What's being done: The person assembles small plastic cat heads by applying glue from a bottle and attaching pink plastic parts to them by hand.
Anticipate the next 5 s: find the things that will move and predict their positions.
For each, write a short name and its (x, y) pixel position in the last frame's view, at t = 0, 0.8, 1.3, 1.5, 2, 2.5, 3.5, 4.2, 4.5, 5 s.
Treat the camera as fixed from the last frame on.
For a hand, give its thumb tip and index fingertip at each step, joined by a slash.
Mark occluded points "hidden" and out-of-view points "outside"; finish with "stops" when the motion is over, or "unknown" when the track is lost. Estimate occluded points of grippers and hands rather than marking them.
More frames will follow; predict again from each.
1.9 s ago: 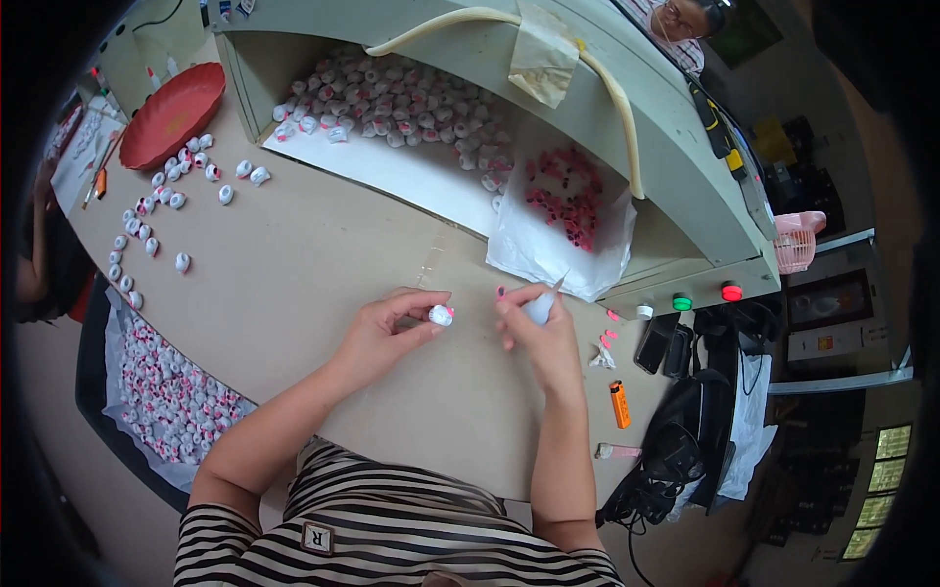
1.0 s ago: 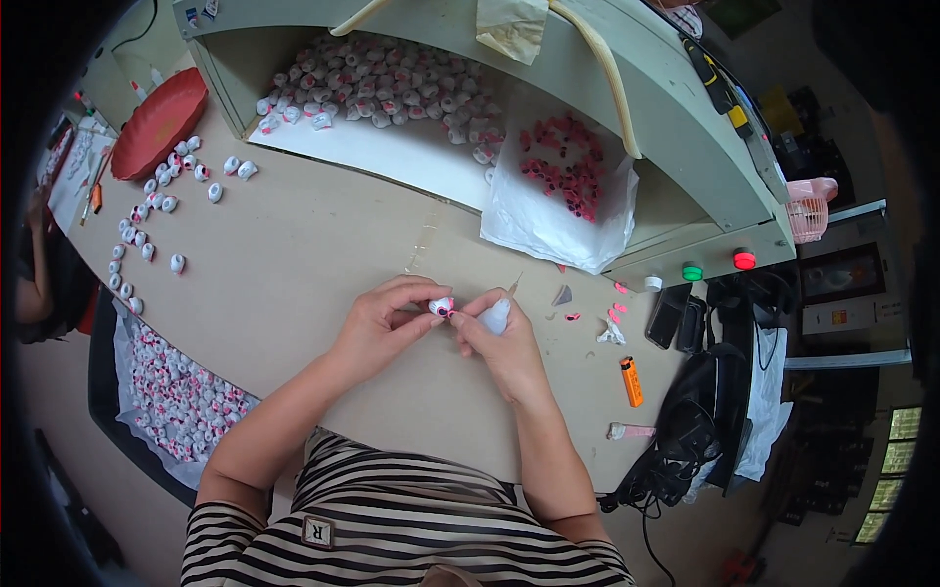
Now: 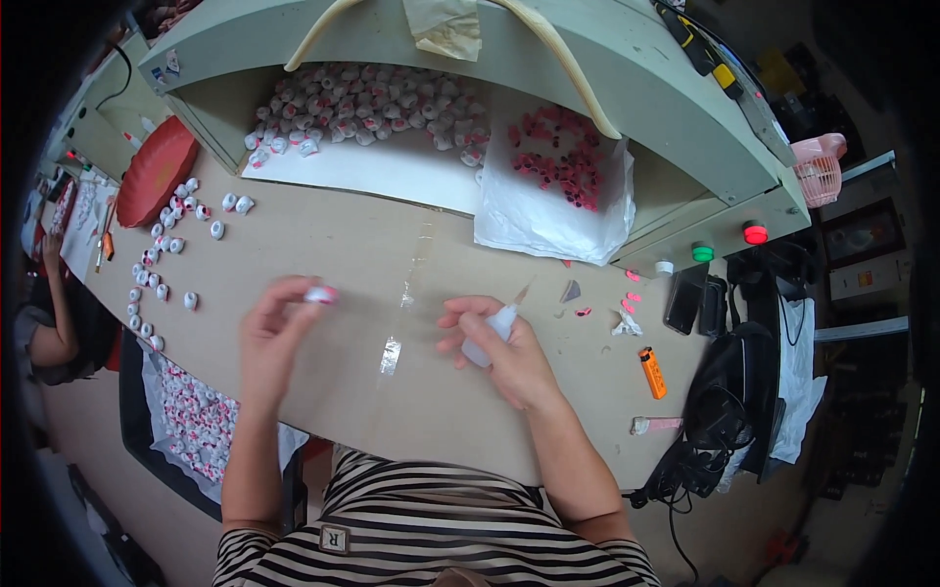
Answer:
translucent glue bottle: (491, 333) (533, 296) (531, 308) (512, 316) (504, 326) (503, 329) (505, 328) (567, 173) (571, 224) (512, 320)
white plastic cat head: (320, 295) (286, 196) stops
white plastic cat head: hidden (448, 178) (430, 301) (430, 298) (433, 309) (433, 308) (435, 305) (440, 297) (438, 298) (452, 316)
small pink plastic part: hidden hidden hidden hidden hidden hidden hidden hidden (531, 215) (462, 321)
left hand: (317, 310)/(314, 285) (453, 190)/(456, 174) (443, 314)/(444, 285) (445, 311)/(448, 282) (448, 319)/(453, 291) (446, 319)/(453, 292) (445, 317)/(452, 289) (447, 313)/(452, 284) (448, 311)/(451, 284) (454, 328)/(468, 297)
right hand: (465, 316)/(453, 308) (526, 304)/(526, 290) (525, 307)/(534, 305) (496, 318)/(515, 311) (481, 331)/(503, 319) (481, 331)/(504, 321) (485, 327)/(507, 322) (550, 181)/(573, 165) (537, 230)/(541, 232) (475, 331)/(479, 327)

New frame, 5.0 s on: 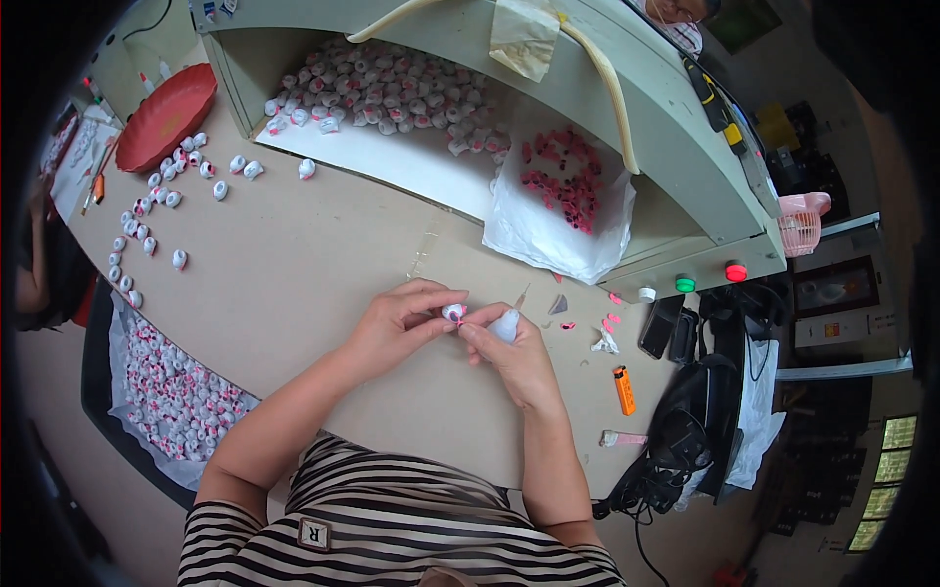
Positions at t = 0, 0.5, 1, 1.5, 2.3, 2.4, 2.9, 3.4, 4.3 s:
translucent glue bottle: (505, 324) (501, 326) (494, 322) (507, 329) (560, 276) (555, 278) (523, 287) (495, 317) (517, 338)
white plastic cat head: (454, 311) (456, 315) (454, 316) (304, 176) (241, 166) stops
handful of white plastic cat heads: hidden hidden hidden hidden hidden hidden (442, 269) (441, 247) (441, 247)
left hand: (448, 324)/(466, 296) (447, 327)/(463, 301) (438, 324)/(455, 306) (309, 188)/(315, 174) (524, 180)/(524, 145) (521, 173)/(517, 152) (457, 274)/(470, 261) (411, 307)/(419, 281) (427, 313)/(435, 276)
right hand: (469, 330)/(472, 326) (463, 331)/(477, 316) (452, 332)/(464, 315) (495, 307)/(478, 301) (576, 251)/(572, 230) (571, 252)/(568, 231) (532, 259)/(517, 244) (476, 328)/(487, 318) (512, 341)/(523, 329)

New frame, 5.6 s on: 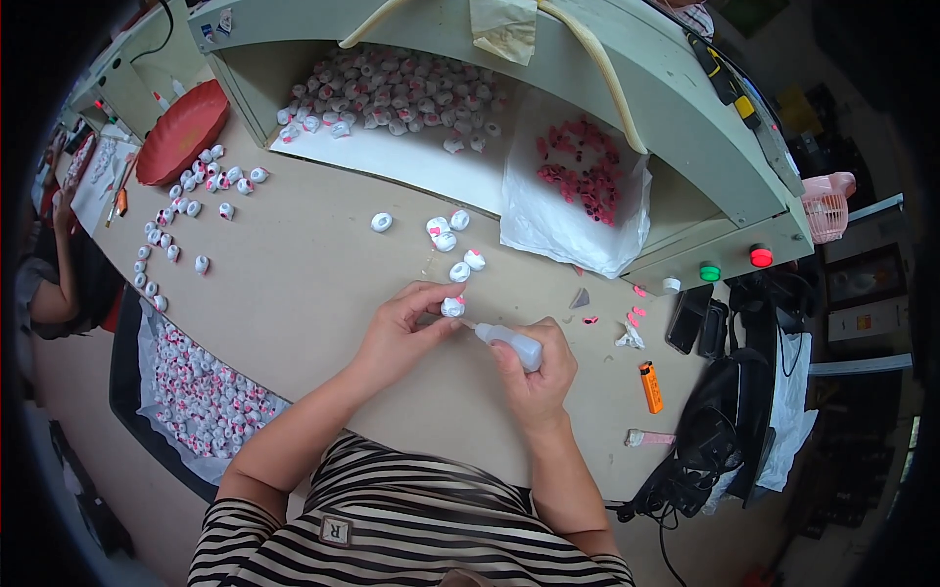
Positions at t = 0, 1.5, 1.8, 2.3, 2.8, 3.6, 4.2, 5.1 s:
translucent glue bottle: (513, 345) (534, 328) (580, 276) (576, 189) (587, 208) (517, 325) (507, 329) (522, 312)
white plastic cat head: (452, 305) (456, 301) (453, 305) (460, 304) (460, 305) (468, 317) (470, 324) (288, 189)
white plastic cat head: (382, 222) (382, 222) (382, 222) (382, 222) (382, 222) (382, 222) (382, 222) (405, 247)
small pink plastic part: hidden hidden hidden hidden (556, 221) (469, 326) (474, 328) hidden
left hand: (457, 325)/(465, 288) (455, 322)/(460, 293) (452, 327)/(456, 297) (460, 325)/(462, 299) (461, 321)/(463, 289) (460, 335)/(474, 306) (451, 328)/(464, 311) (413, 261)/(414, 236)
right hand: (485, 348)/(514, 339) (516, 330)/(537, 328) (559, 266)/(573, 266) (559, 199)/(580, 186) (559, 221)/(566, 218) (483, 334)/(486, 330) (464, 338)/(476, 320) (512, 322)/(518, 308)

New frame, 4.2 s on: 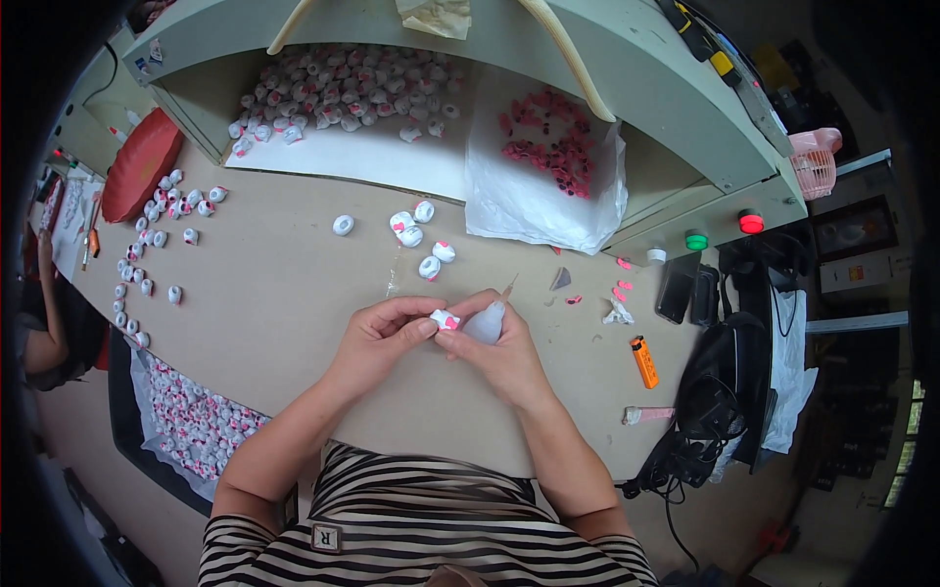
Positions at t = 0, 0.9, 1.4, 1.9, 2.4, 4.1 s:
translucent glue bottle: (486, 320) (499, 302) (491, 330) (484, 330) (485, 334) (540, 311)
white plastic cat head: (445, 321) (246, 206) stops
white plastic cat head: (342, 225) (371, 248) (414, 303) (416, 306) (416, 307) (405, 303)
left hand: (428, 325)/(440, 306) (382, 260)/(381, 234) (424, 314)/(422, 291) (424, 319)/(426, 294) (422, 320)/(426, 295) (407, 322)/(408, 292)
right hand: (443, 335)/(453, 315) (490, 313)/(496, 297) (472, 332)/(498, 316) (459, 336)/(489, 316) (460, 340)/(485, 322) (527, 326)/(544, 308)

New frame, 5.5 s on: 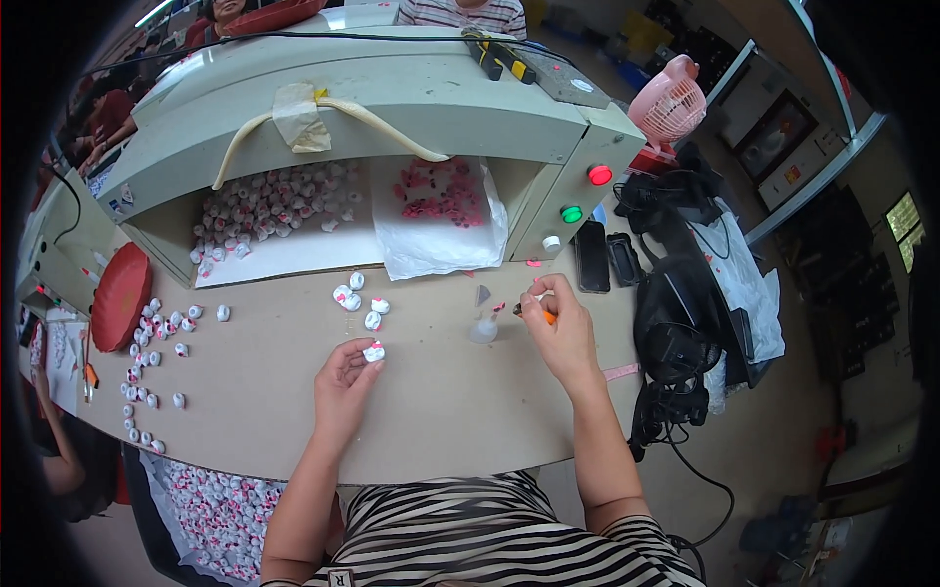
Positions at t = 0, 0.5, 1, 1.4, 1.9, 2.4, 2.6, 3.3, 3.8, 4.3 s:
translucent glue bottle: (483, 329) (483, 329) (483, 329) (483, 329) (483, 327) (407, 442) (448, 459) (426, 351) (420, 352) hidden
orange lighter: (540, 314) (532, 314) (532, 316) (584, 318) (588, 329) stops
right hand: (528, 300)/(538, 303) (521, 303)/(538, 291) (521, 305)/(537, 293) (574, 314)/(591, 318) (483, 347)/(490, 318) (423, 477)/(394, 436) (489, 493)/(427, 448) (416, 366)/(433, 338) (409, 368)/(425, 343) unknown

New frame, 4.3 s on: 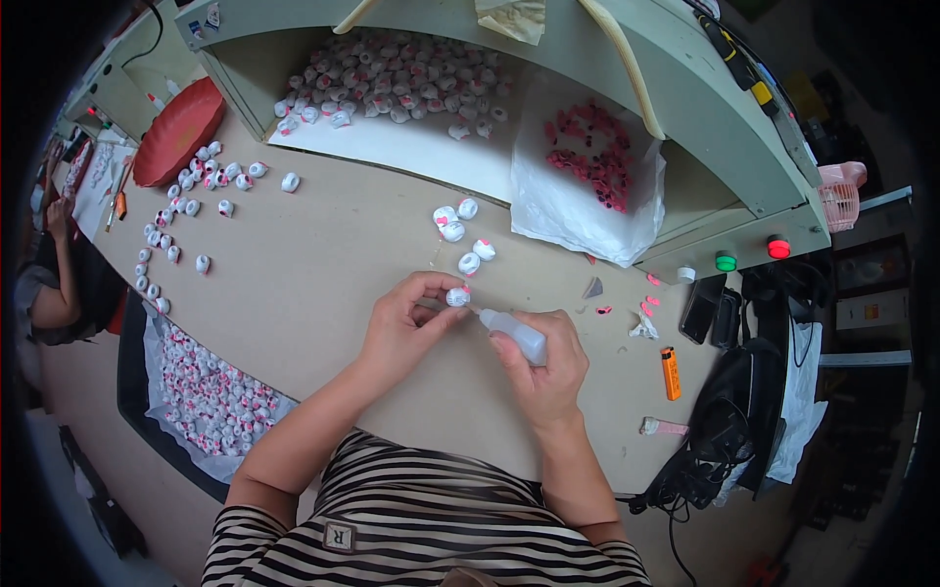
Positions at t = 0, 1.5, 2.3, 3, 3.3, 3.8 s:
translucent glue bottle: hidden (523, 335) (523, 333) (523, 331) (538, 304) (595, 181)
white plastic cat head: (457, 296) (457, 295) (455, 293) (455, 290) (446, 283) (431, 270)
left hand: (457, 313)/(457, 285) (460, 313)/(453, 287) (458, 311)/(452, 284) (456, 308)/(450, 283) (445, 300)/(441, 279) (430, 285)/(432, 267)

